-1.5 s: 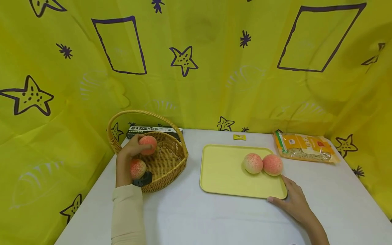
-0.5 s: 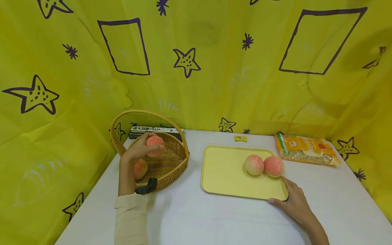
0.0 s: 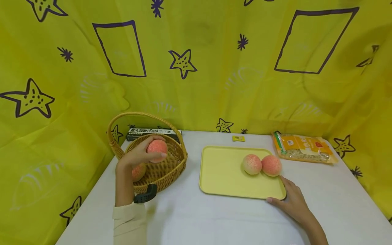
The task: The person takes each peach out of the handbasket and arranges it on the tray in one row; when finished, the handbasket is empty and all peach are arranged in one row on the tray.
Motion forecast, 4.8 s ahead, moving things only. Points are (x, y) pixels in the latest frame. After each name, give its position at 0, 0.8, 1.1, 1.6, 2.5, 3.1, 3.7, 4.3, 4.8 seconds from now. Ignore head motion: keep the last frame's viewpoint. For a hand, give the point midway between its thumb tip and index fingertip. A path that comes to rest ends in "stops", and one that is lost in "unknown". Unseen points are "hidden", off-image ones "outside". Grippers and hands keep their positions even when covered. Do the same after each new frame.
pink peach: (157, 150) (180, 167) (197, 168) (217, 164) (230, 164) (233, 163) stops
left hand: (167, 148) (188, 169) (205, 170) (224, 164) (235, 164) (239, 163) stops

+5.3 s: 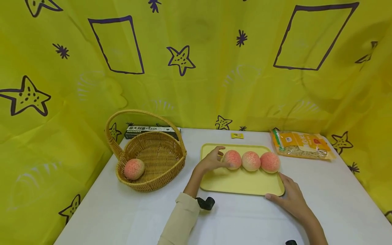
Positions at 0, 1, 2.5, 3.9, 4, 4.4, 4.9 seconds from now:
left hand: (231, 156) (220, 161) (155, 151) (150, 161) stops

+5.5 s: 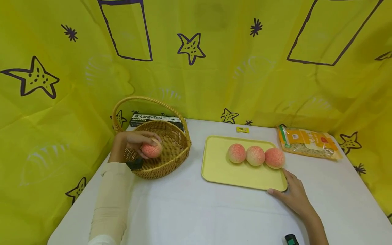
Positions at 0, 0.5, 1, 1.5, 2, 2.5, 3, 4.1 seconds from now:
pink peach: (152, 148) (156, 143) (157, 141) (163, 144) (185, 157) (208, 157) (217, 153) (218, 153)
left hand: (161, 145) (162, 145) (164, 141) (171, 145) (195, 158) (216, 160) (224, 154) (223, 153)

